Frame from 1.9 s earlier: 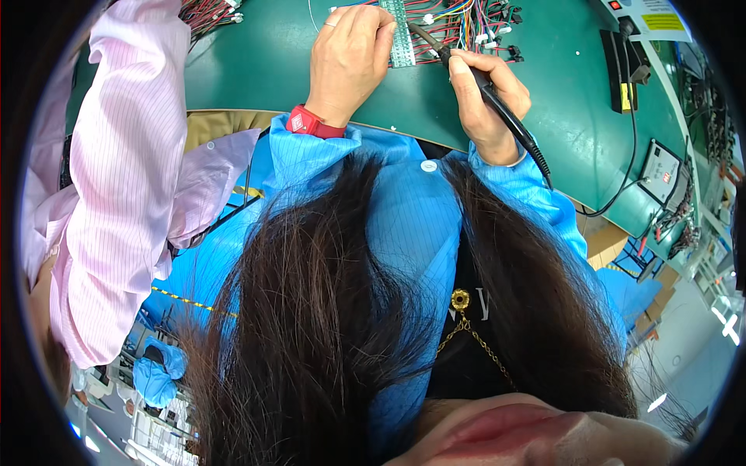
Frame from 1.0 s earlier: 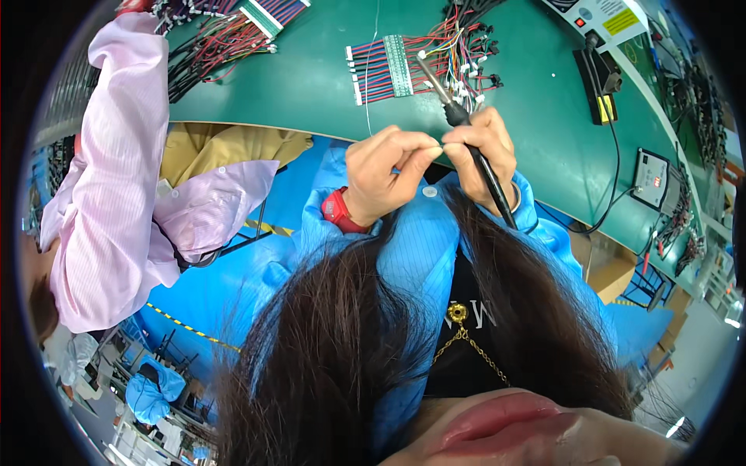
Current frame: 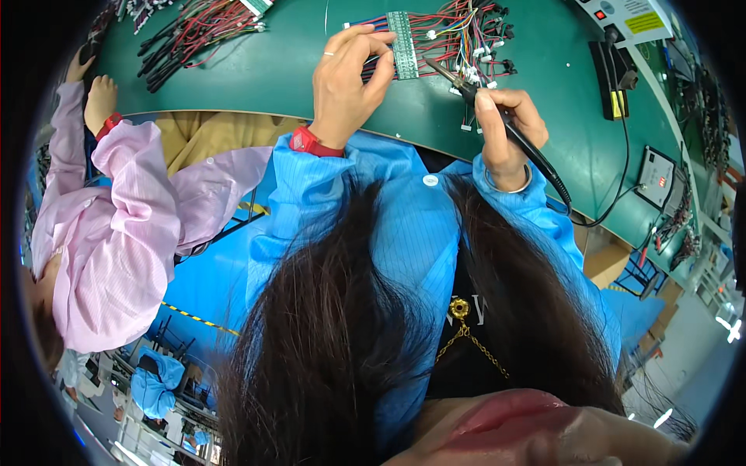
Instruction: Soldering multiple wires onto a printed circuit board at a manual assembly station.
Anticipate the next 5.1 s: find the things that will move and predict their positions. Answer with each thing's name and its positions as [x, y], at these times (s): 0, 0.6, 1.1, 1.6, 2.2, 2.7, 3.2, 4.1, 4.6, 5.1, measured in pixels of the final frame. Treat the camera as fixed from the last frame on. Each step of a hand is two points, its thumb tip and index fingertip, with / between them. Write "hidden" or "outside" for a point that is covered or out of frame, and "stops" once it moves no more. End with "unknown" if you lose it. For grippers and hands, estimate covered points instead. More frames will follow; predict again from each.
black soldering iron: [494, 110] [483, 94] [481, 94] [479, 91] [479, 93] [476, 93] [487, 100] stops
right hand: [477, 95]/[481, 95] [458, 75]/[467, 76] [455, 76]/[465, 73] [453, 74]/[464, 72] [452, 76]/[462, 74] [451, 77]/[458, 75] [461, 81]/[471, 84] [453, 80]/[458, 79] [454, 79]/[461, 80] [458, 82]/[467, 84]

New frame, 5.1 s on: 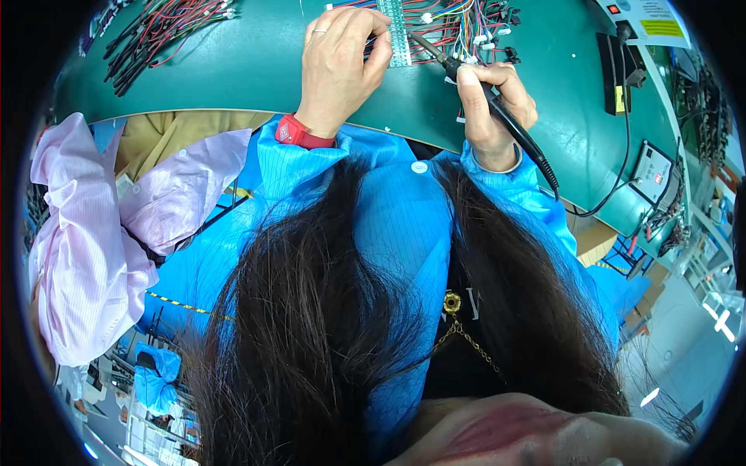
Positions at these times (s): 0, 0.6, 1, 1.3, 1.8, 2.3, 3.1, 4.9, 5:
black soldering iron: [483, 93] [480, 92] [480, 91] [479, 91] [478, 92] [488, 99] [485, 111] [481, 89] [480, 90]
thin silver solder wire: [302, 9] [301, 10] [300, 10] [299, 12] hidden hidden [298, 20] [307, 26] [308, 27]
left hand: [386, 34]/[382, 32] [383, 34]/[379, 31] [384, 33]/[380, 30] [383, 35]/[380, 32] [384, 36]/[381, 31] [384, 37]/[378, 35] [370, 40]/[361, 41] [382, 34]/[373, 33] [382, 34]/[373, 32]
right hand: [456, 71]/[466, 74] [454, 70]/[463, 71] [454, 69]/[462, 72] [452, 71]/[460, 72] [451, 72]/[459, 73] [462, 77]/[473, 81] [458, 90]/[468, 91] [453, 67]/[459, 69] [453, 67]/[459, 69]

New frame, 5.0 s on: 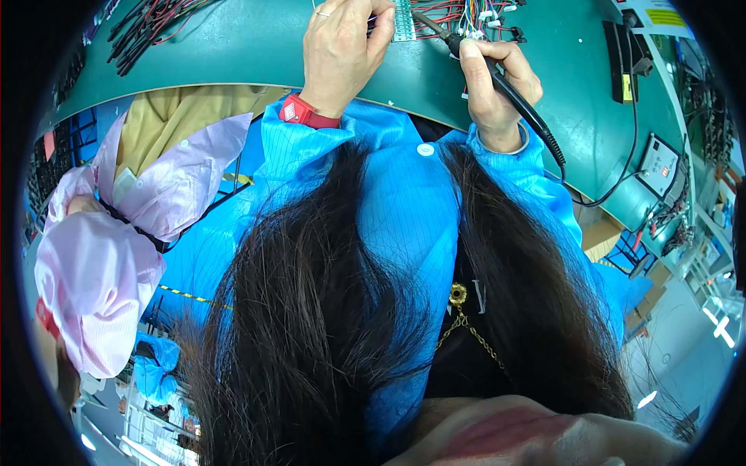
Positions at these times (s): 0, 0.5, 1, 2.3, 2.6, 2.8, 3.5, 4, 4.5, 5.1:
black soldering iron: [487, 70] [486, 72] [490, 78] [487, 76] [487, 78] [488, 79] [498, 86] [494, 89] [486, 80] [484, 79]
left hand: [388, 13]/[379, 12] [391, 16]/[383, 13] [389, 14]/[381, 14] [391, 18]/[385, 16] [394, 20]/[388, 17] [393, 20]/[387, 18] [378, 11]/[366, 13] [379, 24]/[368, 24] [390, 27]/[384, 23] [390, 28]/[385, 24]
right hand: [460, 47]/[466, 49] [459, 49]/[466, 48] [463, 54]/[470, 56] [460, 53]/[466, 55] [459, 55]/[466, 56] [459, 56]/[468, 59] [469, 60]/[478, 63] [465, 65]/[473, 66] [457, 55]/[464, 58] [456, 56]/[462, 57]

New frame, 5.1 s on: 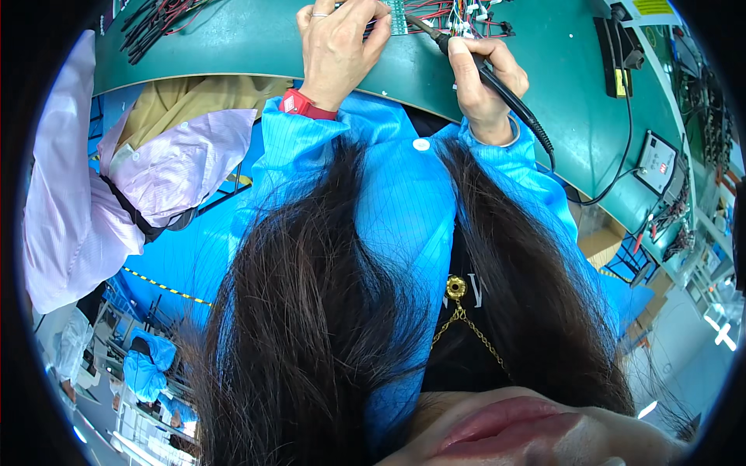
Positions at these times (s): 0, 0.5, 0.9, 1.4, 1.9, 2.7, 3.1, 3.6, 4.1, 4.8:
black soldering iron: [477, 68] [479, 69] [490, 77] [484, 74] [478, 70] stops
left hand: [387, 20]/[383, 16] [387, 19]/[385, 16] [388, 15]/[381, 16] [380, 23]/[376, 21] [384, 21]/[382, 18] [383, 22]/[383, 17] [384, 20]/[384, 17] [389, 21]/[387, 17] [389, 20]/[386, 18] [371, 12]/[368, 11]
right hand: [450, 45]/[455, 47] [451, 46]/[457, 48] [461, 52]/[469, 55] [458, 53]/[466, 56] [454, 45]/[460, 48] stops

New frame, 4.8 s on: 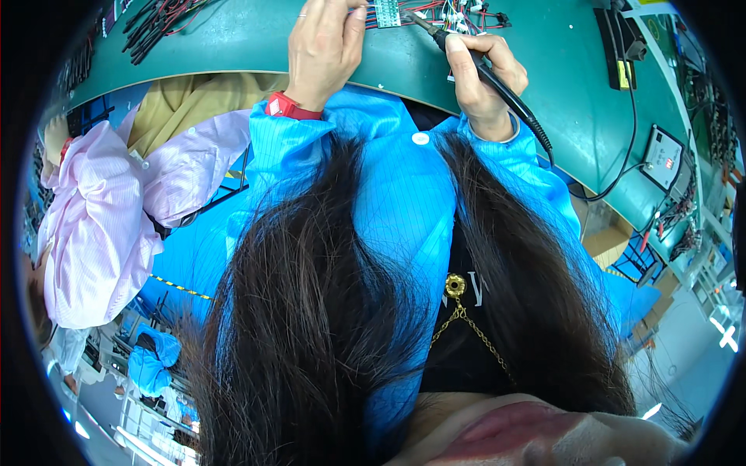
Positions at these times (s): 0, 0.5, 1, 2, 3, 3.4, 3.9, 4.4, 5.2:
black soldering iron: [474, 64] [475, 65] [477, 64] [469, 73] [496, 74] [486, 69] stops
left hand: [368, 8]/[365, 8] [382, 20]/[379, 16] [383, 21]/[380, 17] [396, 50]/[406, 42] [383, 24]/[383, 19] stops
right hand: [448, 42]/[456, 44] [447, 43]/[454, 43] [446, 44]/[454, 43] [424, 70]/[434, 44] [476, 51]/[477, 55] [464, 48]/[469, 52] stops

